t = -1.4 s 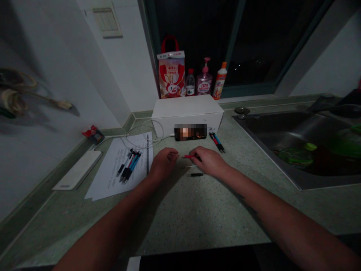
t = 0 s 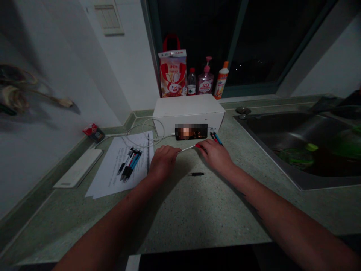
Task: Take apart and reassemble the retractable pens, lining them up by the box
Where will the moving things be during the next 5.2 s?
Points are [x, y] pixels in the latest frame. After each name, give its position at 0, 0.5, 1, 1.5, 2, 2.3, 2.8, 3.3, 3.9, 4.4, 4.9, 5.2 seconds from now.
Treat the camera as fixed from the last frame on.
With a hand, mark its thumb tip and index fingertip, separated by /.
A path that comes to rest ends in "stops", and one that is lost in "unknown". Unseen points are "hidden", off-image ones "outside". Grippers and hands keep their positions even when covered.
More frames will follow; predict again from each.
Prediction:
red retractable pen: [200, 146] [194, 151] [195, 151] [194, 148] [195, 148] [194, 149] [192, 155] [190, 157] stops
black pen grip section: [197, 174] [197, 174] [197, 174] [197, 174] [192, 162] [175, 151] [181, 157] [179, 158] stops
left hand: [176, 153]/[181, 152] [175, 155]/[182, 154] [175, 154]/[181, 153] [185, 158]/[186, 148] [189, 165]/[192, 163] [175, 152]/[179, 147] [181, 158]/[186, 155] [181, 159]/[184, 157] [181, 159]/[185, 158] stops
right hand: [199, 148]/[197, 147] [195, 153]/[193, 153] [195, 152]/[194, 152] [196, 151]/[190, 144] [199, 151]/[192, 145] [200, 151]/[191, 148] [192, 155]/[186, 154] [189, 158]/[186, 158] [188, 158]/[186, 161] [187, 161]/[186, 164] [187, 163]/[186, 160] [188, 160]/[186, 163]

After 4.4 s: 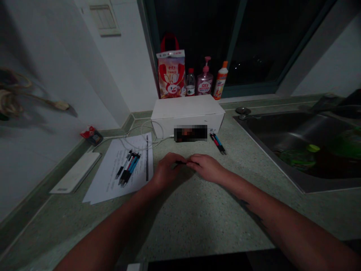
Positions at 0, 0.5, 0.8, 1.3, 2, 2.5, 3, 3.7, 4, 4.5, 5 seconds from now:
red retractable pen: [190, 163] [190, 162] [190, 163] [189, 162] [190, 161] [189, 158] [189, 159] [189, 159] [190, 158] stops
left hand: [182, 163]/[185, 163] [182, 163]/[185, 163] [181, 163]/[185, 163] [181, 163]/[185, 162] [181, 158]/[182, 159] [180, 158]/[180, 157] [181, 159]/[181, 158] [179, 158]/[179, 158] [179, 160]/[179, 159] [185, 168]/[184, 167] [189, 174]/[188, 173]
right hand: [187, 164]/[185, 167] [187, 165]/[185, 162] [187, 163]/[186, 166] [187, 164]/[185, 163] [189, 163]/[189, 161] [190, 159]/[189, 160] [190, 158]/[189, 160] [189, 158]/[190, 158] [190, 158]/[191, 159] [194, 148]/[197, 142] [192, 150]/[197, 141]

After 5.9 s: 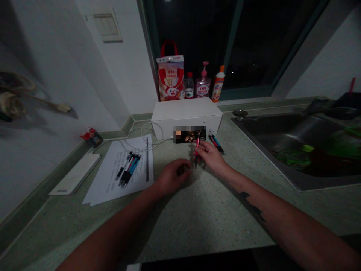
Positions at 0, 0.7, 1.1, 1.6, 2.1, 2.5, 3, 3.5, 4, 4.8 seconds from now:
red retractable pen: [197, 149] [223, 141] [221, 141] [221, 140] [221, 141] [220, 141] [223, 144] stops
blue retractable pen: [130, 170] [130, 170] [130, 170] [130, 170] [130, 170] [155, 166] [184, 161] [187, 156] [187, 160] [189, 160]
left hand: [189, 172]/[191, 167] [184, 166]/[186, 162] [184, 166]/[186, 162] [182, 164]/[184, 160] [165, 155]/[167, 152] [138, 159]/[138, 160] [180, 164]/[183, 162] [176, 160]/[180, 158] [178, 161]/[182, 159] [181, 163]/[184, 161]
right hand: [195, 147]/[193, 144] [223, 142]/[224, 142] [222, 143]/[223, 142] [223, 143]/[222, 142] [222, 142]/[222, 141] [217, 142]/[217, 140] [186, 166]/[181, 160] [194, 153]/[194, 158] [192, 154]/[194, 163] [190, 162]/[188, 159]

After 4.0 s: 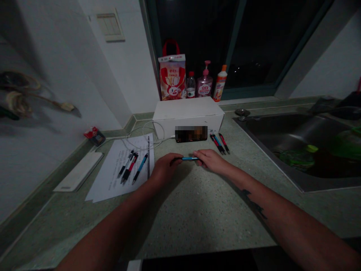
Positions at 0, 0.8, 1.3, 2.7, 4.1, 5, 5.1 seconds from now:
blue retractable pen: [188, 159] [189, 159] [188, 160] [197, 147] [191, 156] [188, 158] [187, 158]
thin white pen refill: hidden hidden hidden [195, 168] [193, 167] [189, 162] [189, 162]
left hand: [178, 160]/[182, 158] [181, 161]/[185, 159] [182, 162]/[185, 160] [185, 170]/[188, 168] [181, 163]/[184, 162] [183, 167]/[184, 166] [182, 166]/[184, 165]
right hand: [193, 153]/[195, 162] [190, 161]/[188, 158] [189, 159]/[188, 164] [199, 148]/[192, 145] [191, 156]/[189, 154] [188, 164]/[187, 162] [188, 165]/[187, 164]

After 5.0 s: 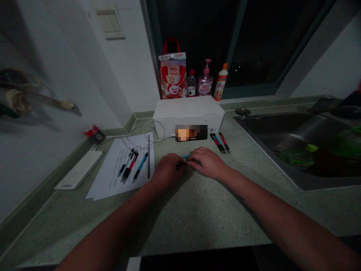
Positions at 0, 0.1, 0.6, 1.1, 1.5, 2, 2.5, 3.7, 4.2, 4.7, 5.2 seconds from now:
black pen grip section: [180, 166] [179, 165] [174, 159] [177, 161] [175, 161] [179, 163] [186, 157] [191, 159] [191, 164] [191, 172] [192, 166]
left hand: [183, 166]/[185, 165] [182, 165]/[184, 164] [176, 159]/[177, 158] [179, 162]/[180, 163] [176, 162]/[178, 162] [184, 164]/[186, 158] [180, 159]/[183, 161] [182, 159]/[183, 162] [170, 158]/[173, 160] [167, 163]/[173, 163] [172, 159]/[176, 162]
right hand: [188, 163]/[188, 161] [188, 164]/[187, 163] [193, 156]/[193, 158] [193, 159]/[192, 161] [196, 164]/[195, 165] [189, 163]/[184, 159] [193, 152]/[192, 156] [188, 159]/[187, 155] [190, 167]/[187, 164] [188, 178]/[186, 174] [189, 168]/[188, 165]

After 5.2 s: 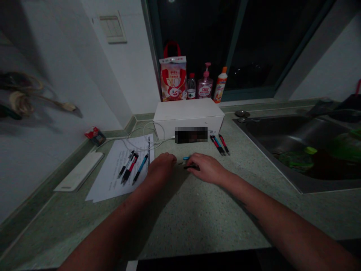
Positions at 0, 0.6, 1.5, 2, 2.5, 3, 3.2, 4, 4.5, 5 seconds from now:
black pen grip section: [192, 168] [194, 161] [192, 162] [186, 160] [193, 160] [187, 163] [194, 170] [195, 176] stops
left hand: [172, 161]/[176, 164] [182, 161]/[182, 162] [184, 161]/[184, 161] [183, 162]/[184, 161] [183, 161]/[184, 160] [183, 162]/[184, 162] [187, 170]/[189, 170] [178, 164]/[182, 166] [179, 166]/[181, 170] [182, 168]/[185, 172]
right hand: [189, 170]/[188, 167] [190, 163]/[190, 160] [188, 164]/[187, 156] [189, 161]/[188, 161] [188, 164]/[188, 158] [189, 161]/[189, 163] [191, 160]/[191, 161] [195, 165]/[195, 166] [196, 165]/[195, 166] [193, 168]/[192, 168]

